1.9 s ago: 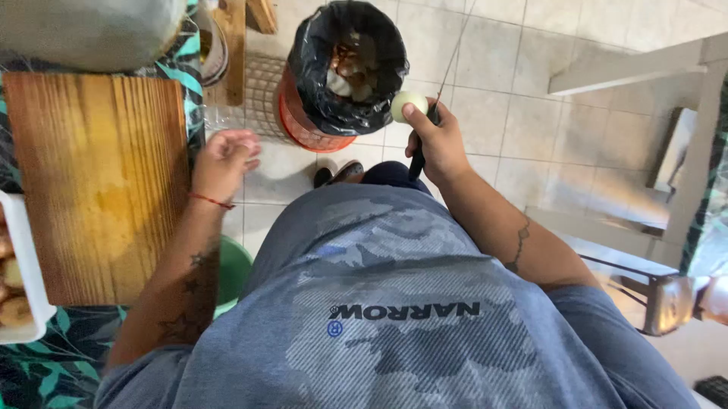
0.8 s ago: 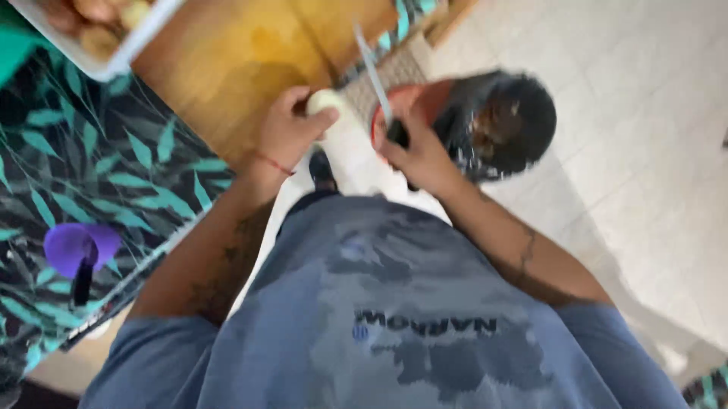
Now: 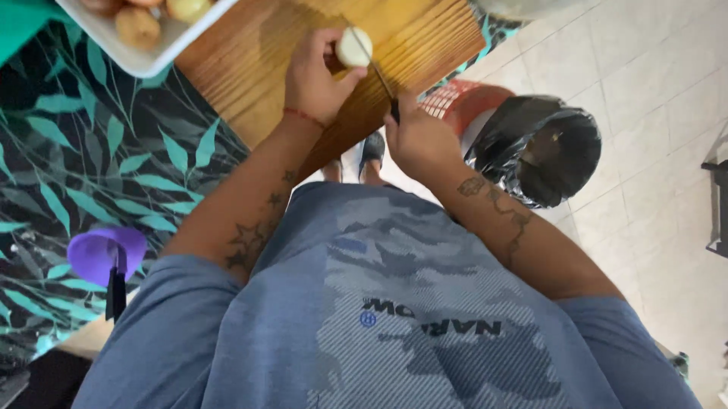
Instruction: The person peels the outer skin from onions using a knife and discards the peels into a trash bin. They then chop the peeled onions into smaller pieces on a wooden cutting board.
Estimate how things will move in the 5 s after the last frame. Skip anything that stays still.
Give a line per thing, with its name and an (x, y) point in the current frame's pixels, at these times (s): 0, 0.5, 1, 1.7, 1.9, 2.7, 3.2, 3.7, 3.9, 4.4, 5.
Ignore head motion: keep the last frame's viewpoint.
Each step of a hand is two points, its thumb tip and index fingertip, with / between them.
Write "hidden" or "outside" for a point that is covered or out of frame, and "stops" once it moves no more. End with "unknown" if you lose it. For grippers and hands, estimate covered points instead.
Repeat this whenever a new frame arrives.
black-handled kitchen knife: (381, 77) (379, 77) (376, 85) (387, 140) (373, 136) (380, 131) (383, 115) (386, 118) (386, 117) (393, 126) (372, 109)
peeled white onion: (354, 48) (354, 51) (356, 51) (365, 113) (368, 118) (373, 116) (365, 108) (364, 116) (364, 116) (364, 120) (357, 99)
left hand: (362, 70)/(345, 38) (365, 73)/(345, 48) (364, 73)/(346, 44) (358, 121)/(371, 107) (367, 124)/(369, 115) (386, 129)/(369, 120) (374, 103)/(364, 91) (360, 122)/(367, 103) (361, 120)/(366, 105) (358, 128)/(370, 111) (368, 120)/(345, 98)
right hand: (387, 118)/(401, 109) (388, 125)/(397, 114) (386, 129)/(404, 127) (414, 174)/(427, 164) (385, 157)/(396, 144) (384, 148)/(397, 142) (387, 134)/(399, 134) (390, 138)/(407, 132) (393, 140)/(408, 130) (415, 151)/(425, 148) (392, 150)/(401, 131)

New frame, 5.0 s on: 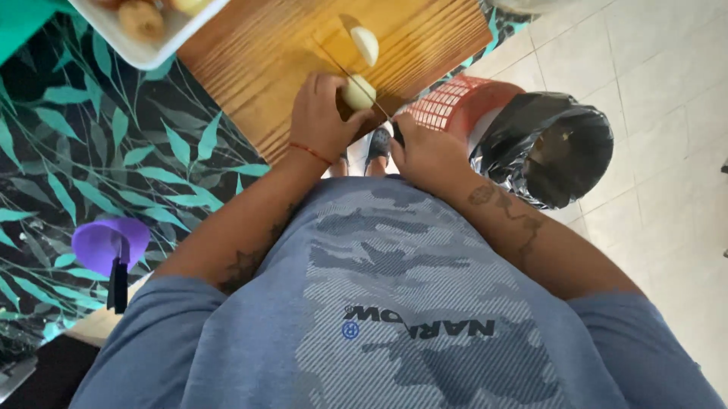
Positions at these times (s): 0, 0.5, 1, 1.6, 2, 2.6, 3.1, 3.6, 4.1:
black-handled kitchen knife: (372, 102) (375, 107) (368, 104) (368, 109) (405, 93) (464, 101) (431, 92) (385, 125) (372, 124)
peeled onion half: (365, 45) (365, 45) (365, 45) (365, 45) (365, 45) (365, 45) (343, 77) (359, 100) (362, 111)
left hand: (368, 114)/(345, 91) (367, 111)/(343, 92) (366, 111)/(341, 95) (358, 112)/(342, 95) (378, 101)/(356, 73) outside (344, 96)/(341, 68) (352, 112)/(365, 94) (359, 118)/(362, 109)
right hand: (391, 144)/(401, 125) (388, 143)/(401, 136) (385, 148)/(401, 140) (381, 147)/(398, 138) (413, 141)/(426, 129) (460, 144)/(471, 130) (438, 141)/(449, 126) (412, 158)/(424, 148) (381, 148)/(397, 137)

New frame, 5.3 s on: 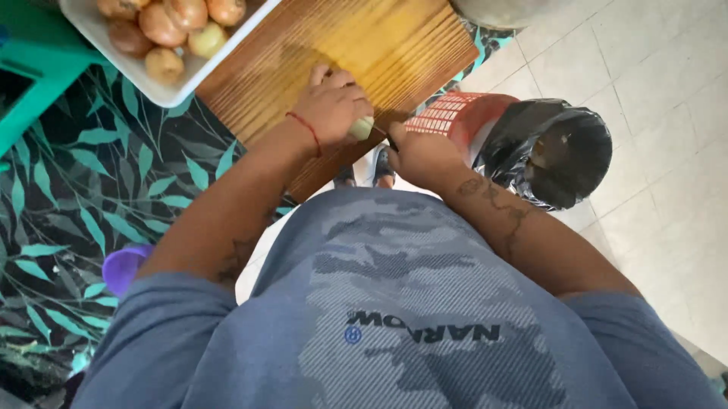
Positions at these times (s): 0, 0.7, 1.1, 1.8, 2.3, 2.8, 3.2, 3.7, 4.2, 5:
black-handled kitchen knife: (378, 130) (379, 128) (377, 122) (433, 151) (376, 117) (376, 117) (372, 124) (364, 118) (392, 110) (436, 98)
peeled onion half: (361, 127) (361, 127) (360, 126) (357, 123) (362, 111) (368, 109) (365, 108) (367, 109) (370, 106) (385, 54)
left hand: (356, 123)/(365, 121) (354, 122)/(365, 118) (354, 129)/(362, 119) (363, 139)/(365, 114) (372, 129)/(352, 106) (369, 127)/(353, 111) (364, 128)/(349, 120) (363, 125)/(350, 118) (387, 122)/(361, 92) (405, 71)/(383, 31)
right hand: (387, 150)/(402, 143) (388, 149)/(403, 139) (389, 147)/(403, 138) (450, 179)/(454, 160) (392, 156)/(407, 150) (390, 157)/(406, 150) (388, 161)/(402, 154) (380, 151)/(388, 133) (406, 147)/(422, 143) (431, 122)/(445, 106)

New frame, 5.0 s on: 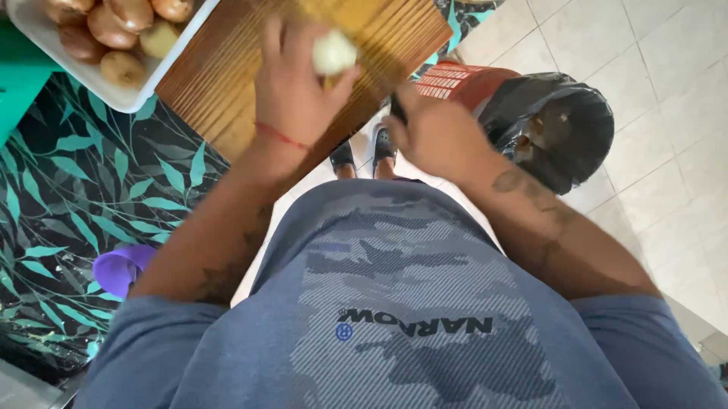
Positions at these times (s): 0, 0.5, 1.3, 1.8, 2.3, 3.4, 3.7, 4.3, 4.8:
black-handled kitchen knife: (394, 97) outside outside outside (713, 47) (613, 212) (639, 238) (653, 183) (640, 171)
brown-skinned onion: hidden hidden hidden hidden hidden hidden outside (586, 184) (583, 178)
right hand: (389, 123)/(404, 104) outside (608, 42)/(605, 18) (647, 54)/(641, 34) (675, 105)/(669, 91) (567, 246)/(584, 227) (576, 267)/(590, 254) (594, 204)/(604, 187) (595, 198)/(600, 182)

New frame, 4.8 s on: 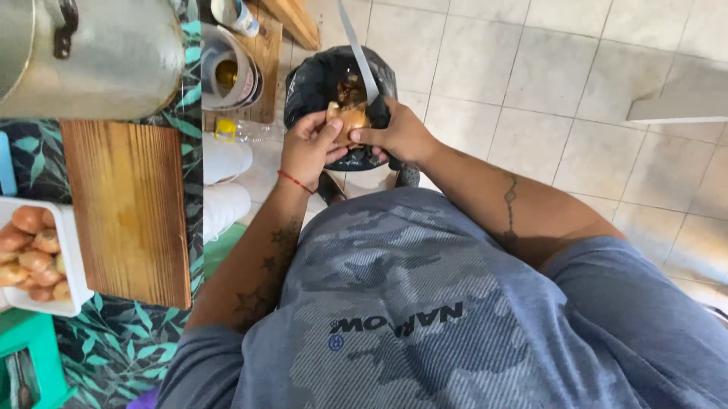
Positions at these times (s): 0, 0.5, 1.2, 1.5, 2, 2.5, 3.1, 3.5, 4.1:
black-handled kitchen knife: (369, 82) (383, 85) (360, 107) (327, 100) (314, 96) (325, 95) (332, 88) (328, 88) (344, 92)
brown-skinned onion: (348, 123) (356, 115) (316, 125) (310, 127) (312, 122) (324, 116) (336, 105) (334, 112) (302, 107)
left hand: (337, 119)/(332, 111) (334, 114)/(326, 104) (311, 122)/(325, 102) (295, 104)/(325, 105) (293, 90)/(321, 98) (308, 83)/(338, 98) (317, 83)/(338, 89) (321, 94)/(333, 109) (303, 109)/(294, 92)
right hand: (350, 135)/(361, 114) (356, 128)/(371, 110) (366, 129)/(358, 126) (329, 142)/(341, 122) (309, 149)/(339, 110) (320, 142)/(344, 107) (332, 111)/(337, 120) (338, 114)/(351, 126) (361, 121)/(380, 115)

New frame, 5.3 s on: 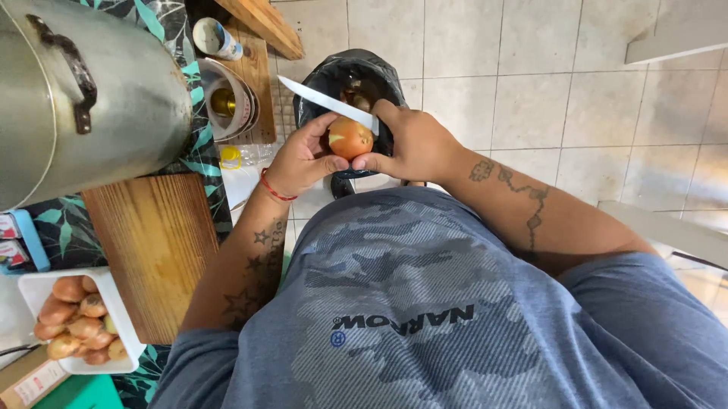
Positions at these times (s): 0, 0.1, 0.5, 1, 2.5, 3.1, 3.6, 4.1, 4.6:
black-handled kitchen knife: (347, 111) (351, 108) (345, 102) (345, 99) (350, 115) (357, 120) (359, 112) (357, 117) (374, 100)
brown-skinned onion: (349, 137) (352, 133) (351, 118) (341, 117) (330, 122) (335, 121) (342, 123) (344, 126) (351, 133)
left hand: (351, 166)/(347, 114) (351, 163)/(347, 111) (357, 142)/(343, 90) (356, 134)/(329, 101) (342, 137)/(323, 103) (349, 136)/(326, 104) (357, 140)/(332, 104) (353, 141)/(340, 113) (363, 145)/(356, 114)
right hand: (354, 164)/(374, 120) (355, 161)/(376, 121) (360, 136)/(374, 132) (356, 117)/(365, 140) (369, 140)/(374, 127) (382, 143)/(385, 132) (383, 142)/(385, 131) (378, 140)/(381, 131) (359, 127)/(361, 113)

